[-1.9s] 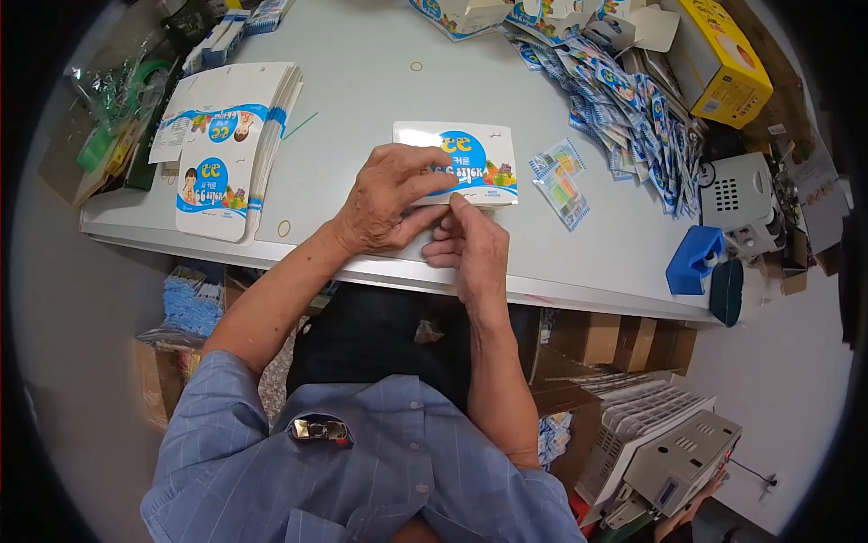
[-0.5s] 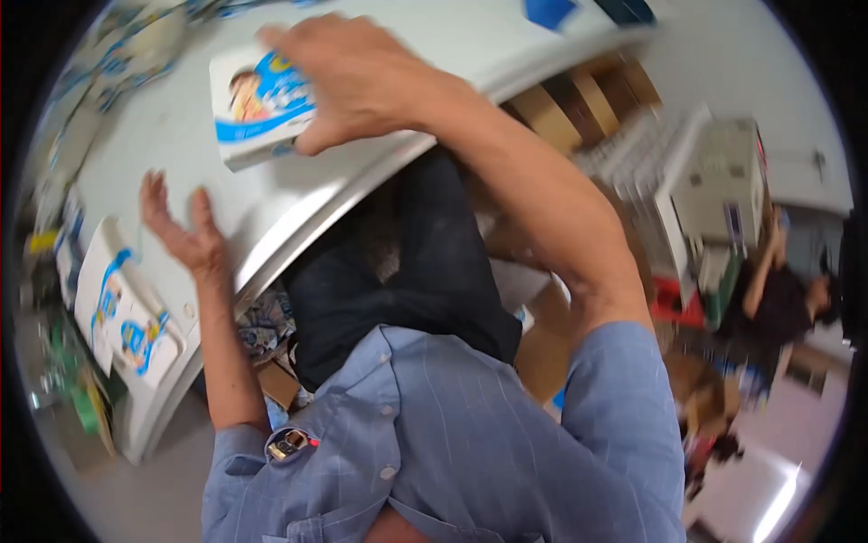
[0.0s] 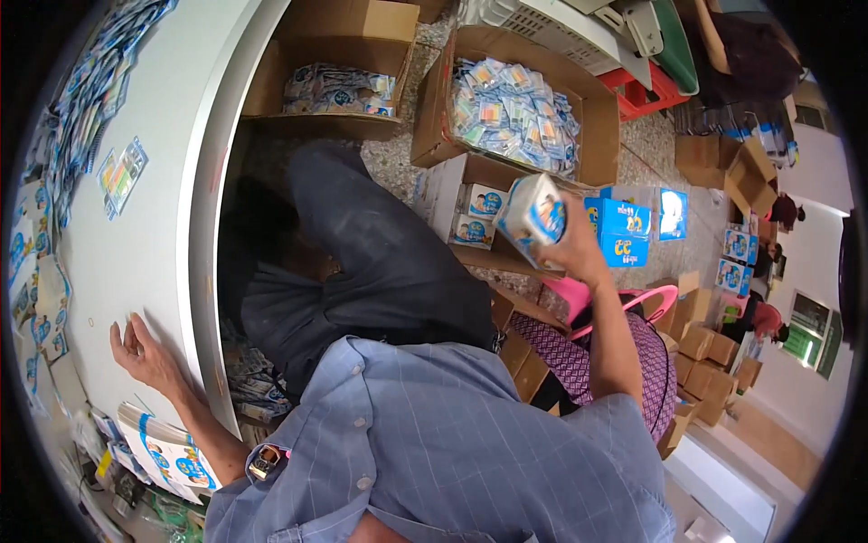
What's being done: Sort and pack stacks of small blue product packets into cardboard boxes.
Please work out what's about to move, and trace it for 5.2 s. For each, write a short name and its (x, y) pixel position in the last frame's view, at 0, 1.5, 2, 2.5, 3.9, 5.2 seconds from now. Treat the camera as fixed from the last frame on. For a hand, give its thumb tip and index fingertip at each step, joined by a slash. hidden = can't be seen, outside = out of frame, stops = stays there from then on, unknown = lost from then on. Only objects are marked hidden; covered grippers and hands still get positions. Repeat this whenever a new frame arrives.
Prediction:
closed white and blue product box: (534, 220) (438, 219) hidden hidden hidden hidden
left hand: (133, 318)/(115, 324) (119, 333)/(111, 340) (128, 324)/(123, 328) (152, 308)/(141, 313) (88, 293)/(85, 317) (73, 231)/(72, 250)
right hand: (536, 248)/(556, 192) (435, 213)/(438, 192) (422, 238)/(420, 230) (470, 237)/(469, 240) (169, 125)/(169, 115) (59, 163)/(63, 137)

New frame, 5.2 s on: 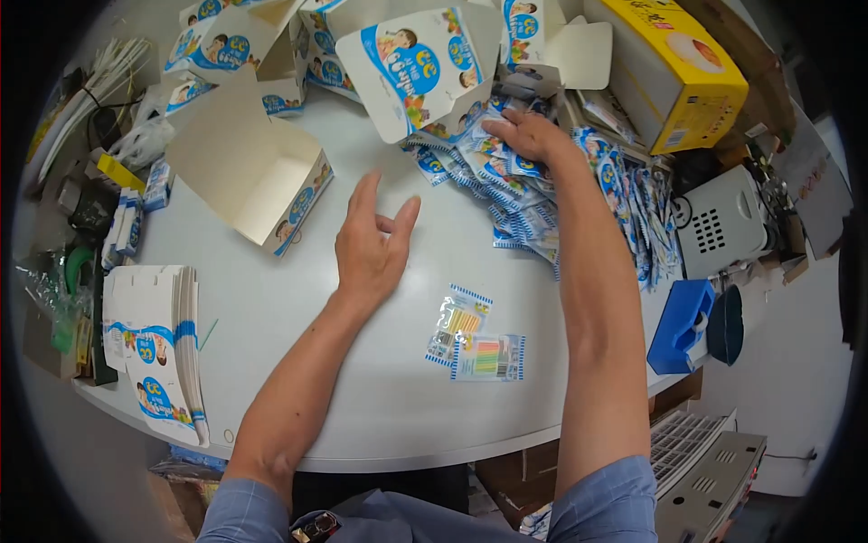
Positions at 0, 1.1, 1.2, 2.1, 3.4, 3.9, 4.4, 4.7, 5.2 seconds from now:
empty white and blue box with printed lid: (420, 71) (398, 92) (405, 86) (375, 105) stops
loose pile of blue packets: (542, 183) (506, 246) (514, 245) (531, 243) (535, 272) stops
stack of blue packets: hidden hidden hidden hidden (388, 365) (364, 365) (361, 374) (352, 394) (345, 383)
left hand: (419, 206)/(386, 182) (396, 185)/(334, 149) (397, 182)/(340, 146) (393, 241)/(382, 214) (354, 366)/(359, 337) (309, 346)/(309, 316) (366, 391)/(315, 320) (370, 410)/(326, 349) (358, 399)/(345, 372)
right hand: (490, 124)/(511, 112) (458, 163)/(454, 140) (457, 169)/(457, 151) (486, 279)/(466, 224) (412, 346)/(411, 333) (414, 348)/(412, 330) (402, 368)/(398, 340) (364, 417)/(388, 347) (447, 365)/(478, 330)

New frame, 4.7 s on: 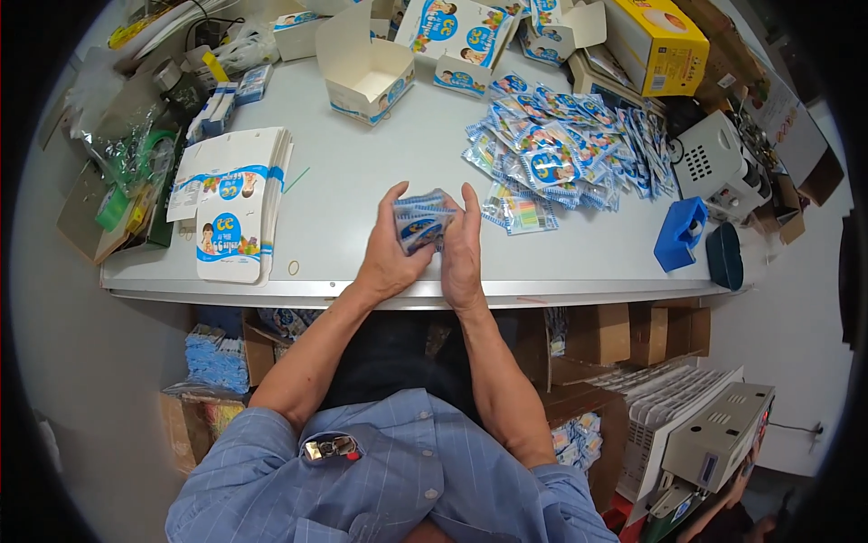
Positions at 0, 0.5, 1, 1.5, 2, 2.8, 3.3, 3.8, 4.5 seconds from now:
stack of blue packets: (423, 221) (415, 219) (444, 254) (437, 236) (421, 213) (415, 222) (434, 227) (435, 227) (429, 215)
clear blue-edged candy packet: (530, 214) (521, 211) (511, 207) (517, 203) (480, 225) hidden hidden hidden hidden
clear blue-edged candy packet: (502, 204) (502, 204) (502, 201) (510, 199) (441, 196) hidden hidden hidden hidden
left hand: (435, 241)/(406, 186) (425, 234)/(417, 209) (439, 257)/(450, 234) (440, 256)/(447, 228) (430, 238)/(434, 210) (433, 248)/(422, 208) (446, 249)/(432, 220) (443, 250)/(437, 227) (434, 248)/(413, 193)
right hand: (438, 225)/(456, 185) (495, 220)/(520, 193) (537, 208)/(529, 191) (525, 229)/(531, 203) (468, 229)/(466, 213) (487, 214)/(476, 187) (562, 173)/(548, 137) (551, 157)/(546, 140) (452, 223)/(442, 199)

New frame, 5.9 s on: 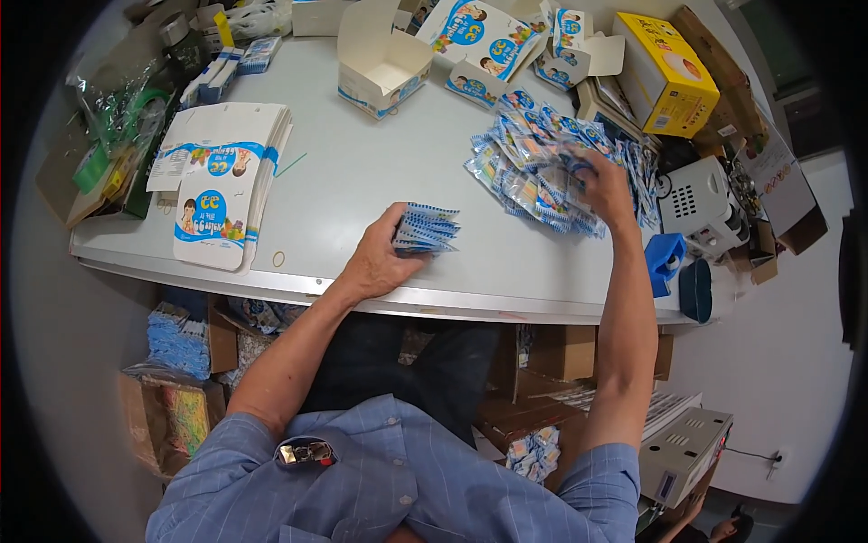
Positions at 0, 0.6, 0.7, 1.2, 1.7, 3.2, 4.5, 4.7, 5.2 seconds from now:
stack of blue packets: (426, 228) (425, 234) (430, 229) (439, 231) (440, 241) (433, 246) (439, 237) (416, 214) (322, 133)
left hand: (429, 256)/(424, 219) (427, 266)/(419, 190) (427, 267)/(417, 189) (438, 276)/(417, 189) (435, 282)/(417, 186) (437, 281)/(423, 188) (440, 272)/(424, 192) (434, 251)/(401, 189) (339, 150)/(341, 131)
right hand: (584, 174)/(577, 152) (483, 190)/(494, 169) (470, 204)/(475, 182) (466, 226)/(443, 202) (493, 215)/(442, 197) (459, 214)/(424, 213) (449, 201)/(427, 217) (443, 155)/(446, 152) (396, 130)/(382, 125)

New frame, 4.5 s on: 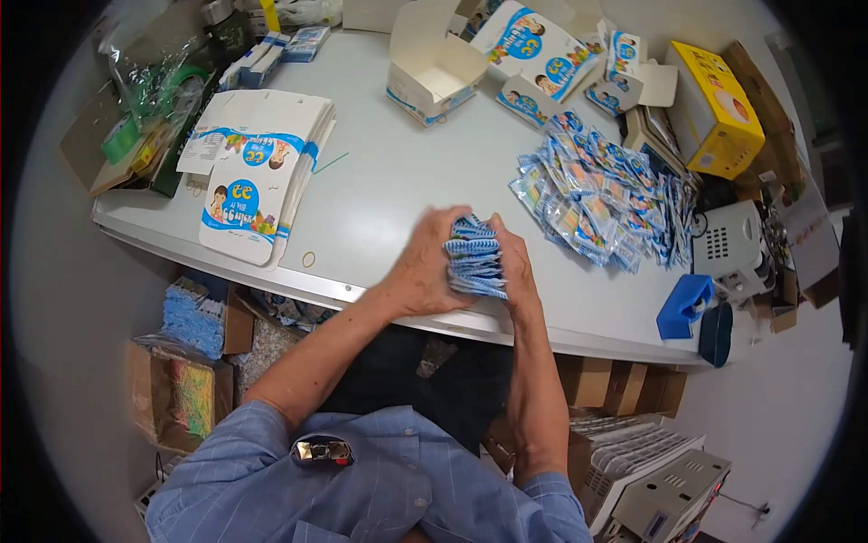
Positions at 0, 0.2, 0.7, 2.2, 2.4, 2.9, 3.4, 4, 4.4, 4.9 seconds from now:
open white and blue product box: (434, 76) (434, 76) (426, 87) (402, 164) stops
stack of blue packets: (476, 257) (455, 229) (372, 134) (406, 177) (391, 170) stops
stack of blue packets: hidden hidden hidden hidden hidden (582, 176) (509, 236) (509, 239) (492, 241) (496, 244)
left hand: (472, 292)/(468, 210) (470, 272)/(443, 203) (388, 160)/(391, 139) (402, 186)/(399, 171) (453, 245)/(451, 220) (511, 247)/(491, 190) (508, 240)/(506, 228) (486, 243)/(492, 211) (482, 215)/(488, 209) (490, 230)/(487, 213)
right hand: (491, 222)/(467, 235) (490, 173)/(493, 170) (444, 140)/(429, 133) (536, 167)/(567, 138) (554, 166)/(560, 154) (602, 177)/(599, 163) (536, 219)/(529, 208) (556, 222)/(545, 205) (526, 221)/(514, 213) (504, 247)/(513, 224)

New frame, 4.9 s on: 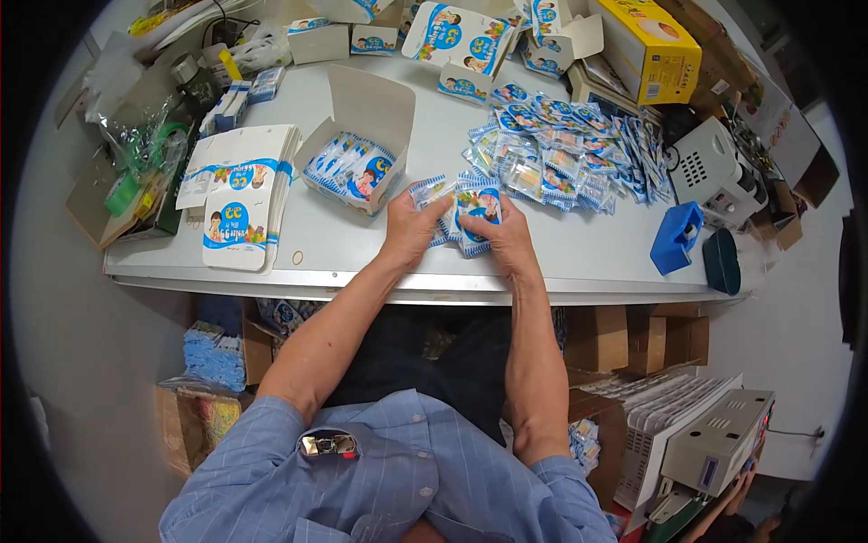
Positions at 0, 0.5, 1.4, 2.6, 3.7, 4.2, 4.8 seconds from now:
stack of blue packets: (461, 212) (470, 209) (450, 214) (455, 217) (479, 244) (486, 233) (459, 220)
left hand: (451, 199)/(447, 187) (430, 181)/(429, 175) (460, 223)/(455, 202) (460, 231)/(452, 206) (465, 260)/(482, 239) (462, 253)/(475, 227) (457, 243)/(455, 208)
right hand: (467, 211)/(473, 190) (504, 222)/(507, 201) (455, 236)/(464, 195) (544, 163)/(539, 144) (491, 201)/(488, 183) (494, 227)/(500, 192) (477, 228)/(477, 211)

